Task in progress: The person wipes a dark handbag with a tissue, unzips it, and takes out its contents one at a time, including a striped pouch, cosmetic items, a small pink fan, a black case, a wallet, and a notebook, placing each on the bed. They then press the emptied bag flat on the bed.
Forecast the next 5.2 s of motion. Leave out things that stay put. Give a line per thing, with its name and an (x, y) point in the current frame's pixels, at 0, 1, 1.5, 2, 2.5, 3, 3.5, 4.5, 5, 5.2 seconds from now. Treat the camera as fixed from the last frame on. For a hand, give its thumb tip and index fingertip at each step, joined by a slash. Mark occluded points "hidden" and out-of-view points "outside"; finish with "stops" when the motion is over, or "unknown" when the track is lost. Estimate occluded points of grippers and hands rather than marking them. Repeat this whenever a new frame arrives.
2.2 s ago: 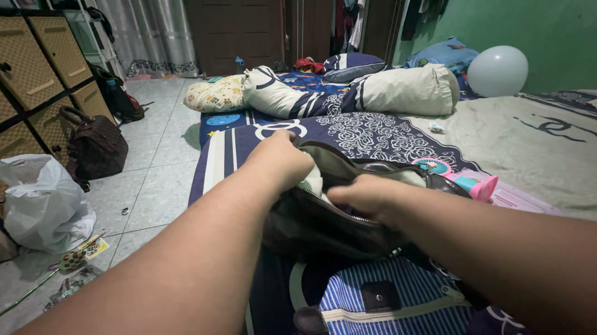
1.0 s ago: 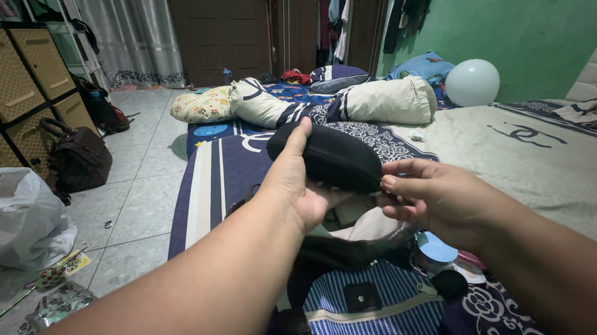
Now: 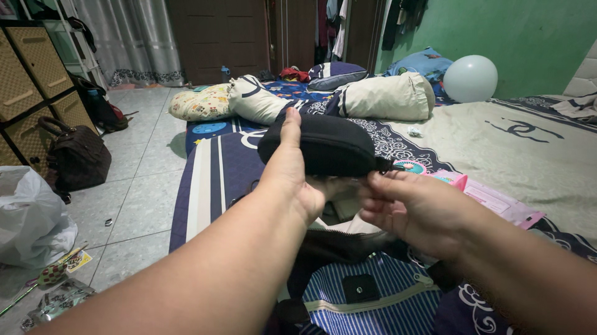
dark leather handbag: (338, 223) (338, 223) (338, 223) (338, 223) (338, 223) (338, 223) (338, 223) (338, 223) (341, 211) (333, 216)
black zippered glasses case: (319, 146) (388, 203) (367, 202) (367, 201) (373, 217) (372, 221) (341, 177) (502, 152) (496, 178) (494, 189)
left hand: (289, 108)/(317, 132) (409, 167)/(409, 188) (366, 146)/(376, 177) (371, 154)/(365, 181) (393, 171)/(401, 213) (396, 187)/(392, 205) (353, 144)/(335, 157) (328, 149)/(320, 135) (297, 200)/(288, 194) (288, 186)/(282, 174)
right hand: (372, 176)/(362, 187) (406, 132)/(403, 145) (385, 167)/(362, 190) (393, 169)/(371, 190) (412, 165)/(389, 181) (408, 171)/(402, 181) (382, 169)/(394, 163) (536, 212)/(529, 164) (463, 160)/(466, 149) (347, 201)/(337, 197)

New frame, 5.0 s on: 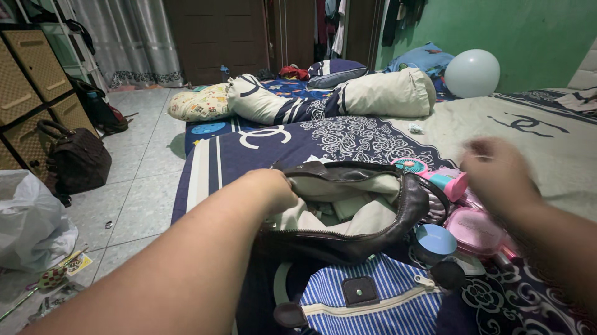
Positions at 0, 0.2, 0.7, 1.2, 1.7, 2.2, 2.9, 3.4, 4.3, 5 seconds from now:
dark leather handbag: (340, 212) (332, 217) (321, 207) (320, 217) (348, 224) (350, 220) (337, 212) (339, 209) (333, 216) (346, 239)
slim pink cosmetic tube: hidden hidden hidden (318, 193) (404, 157) (493, 204) hidden hidden hidden hidden
pink power bank: hidden hidden hidden hidden hidden hidden hidden hidden (363, 165) (369, 181)
left hand: (296, 202)/(288, 195) (287, 187)/(281, 175) (283, 189)/(284, 173) (281, 187)/(281, 173) (368, 194)/(365, 183) (342, 217)/(343, 194) (293, 178)/(290, 170) (289, 211)/(288, 181) (293, 171)/(297, 157) (359, 166)/(373, 174)
right hand: (466, 157)/(470, 146) (348, 201)/(338, 197) (322, 224)/(317, 217) (336, 202)/(334, 194) (432, 165)/(416, 172) (514, 211)/(512, 219) (317, 233)/(308, 230) (308, 222)/(295, 215) (370, 156)/(365, 164) (392, 169)/(386, 173)

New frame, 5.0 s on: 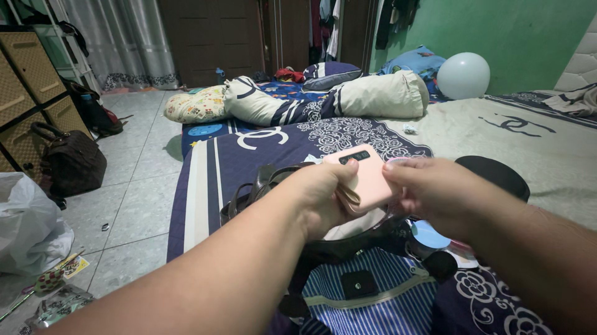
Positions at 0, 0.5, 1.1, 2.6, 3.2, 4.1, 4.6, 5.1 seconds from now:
dark leather handbag: (336, 233) (336, 233) (336, 233) (341, 214) (325, 212) (315, 208) (325, 206) (336, 209)
pink power bank: (362, 178) (371, 179) (370, 171) (483, 200) (477, 197) stops
left hand: (352, 163)/(366, 172) (345, 155)/(372, 167) (336, 153)/(365, 163) (315, 162)/(319, 151) (275, 202)/(273, 188) (293, 170)/(293, 148) (283, 171)/(284, 138) (300, 148)/(296, 133)
right hand: (384, 166)/(378, 171) (394, 184)/(385, 171) (395, 171)/(386, 153) (502, 205)/(492, 215) (359, 209)/(340, 205) (328, 197)/(350, 197) (352, 171)/(355, 183) (419, 132)/(391, 138)

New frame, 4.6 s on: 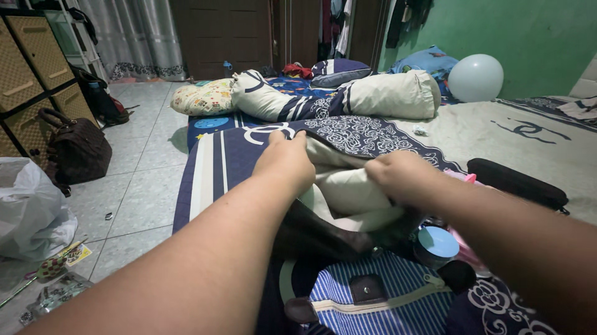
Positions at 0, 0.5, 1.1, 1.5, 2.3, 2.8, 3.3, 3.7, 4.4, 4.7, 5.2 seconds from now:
dark leather handbag: (340, 203) (353, 207) (346, 244) (346, 244) (346, 244) (346, 244) (357, 212) (356, 211) (346, 212) (347, 195) (339, 207)
cream quilted wallet: hidden (403, 135) (403, 175) (415, 173) (400, 173) (491, 157) (508, 193) stops
left hand: (297, 166)/(299, 132) (317, 143)/(312, 127) (351, 141)/(377, 158) (385, 149)/(380, 154) (375, 137)/(361, 161) (366, 139)/(338, 149) (326, 145)/(307, 137) (312, 136)/(312, 132) (305, 168)/(297, 159) (307, 120)/(300, 121) (314, 136)/(308, 137)
right hand: (368, 168)/(369, 181) (442, 130)/(410, 136) (404, 151)/(376, 171) (392, 164)/(378, 160) (381, 177)/(367, 162) (481, 165)/(483, 172) (534, 228)/(516, 201) (530, 215)/(514, 210) (381, 209)/(366, 210) (425, 222)/(418, 231) (384, 241)/(359, 238)

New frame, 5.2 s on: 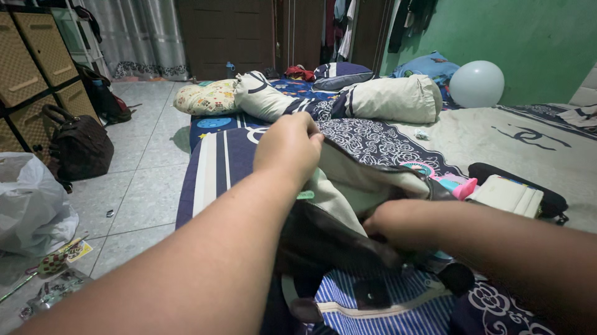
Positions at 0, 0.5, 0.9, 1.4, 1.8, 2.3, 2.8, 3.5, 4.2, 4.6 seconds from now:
dark leather handbag: (345, 209) (355, 203) (342, 203) (336, 207) (337, 207) (324, 209) (323, 206) (332, 209) (336, 211) (336, 213)
small copper-capped bottle: hidden (501, 123) (483, 180) (458, 206) (444, 212) stops
left hand: (320, 137)/(314, 138) (302, 133)/(296, 134) (281, 128)/(274, 129) (278, 133)/(271, 135) (284, 137)/(279, 138) (283, 137)/(277, 137) (280, 190)/(273, 185) (298, 153)/(305, 163) (314, 170)/(311, 144) (318, 176)/(309, 147)
right hand: (387, 245)/(362, 241) (453, 123)/(450, 122) (454, 182)/(462, 175) (435, 213)/(449, 202) (450, 173)/(448, 162) (357, 191)/(347, 181) (336, 189)/(332, 140) (305, 183)/(310, 171) (311, 178)/(316, 170) (321, 177)/(319, 170)

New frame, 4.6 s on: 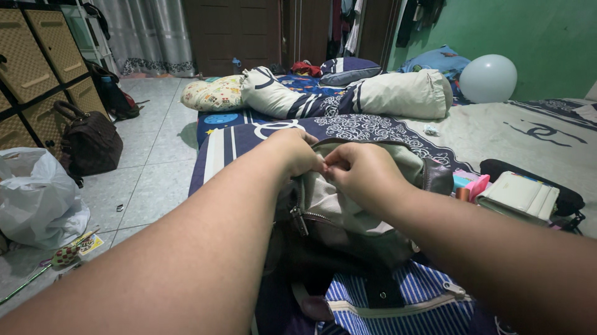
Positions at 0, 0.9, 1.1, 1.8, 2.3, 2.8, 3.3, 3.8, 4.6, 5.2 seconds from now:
small red and white tube: hidden hidden hidden (422, 145) (490, 212) (484, 210) (473, 205) stops
left hand: (326, 172)/(317, 143) (310, 162)/(291, 159) (301, 161)/(292, 161) (297, 159)/(284, 157) (293, 159)/(281, 156) (300, 179)/(289, 173) (293, 188)/(336, 194) (310, 175)/(321, 158) (308, 151)/(303, 148) (358, 144)/(362, 139)
right hand: (329, 173)/(328, 166) (355, 203)/(345, 202) (353, 209)/(341, 203) (432, 135)/(431, 123) (500, 197)/(503, 193) (423, 158)/(419, 150) (357, 234)/(346, 227) (436, 151)/(435, 137) (385, 197)/(379, 195) (368, 183)/(360, 183)

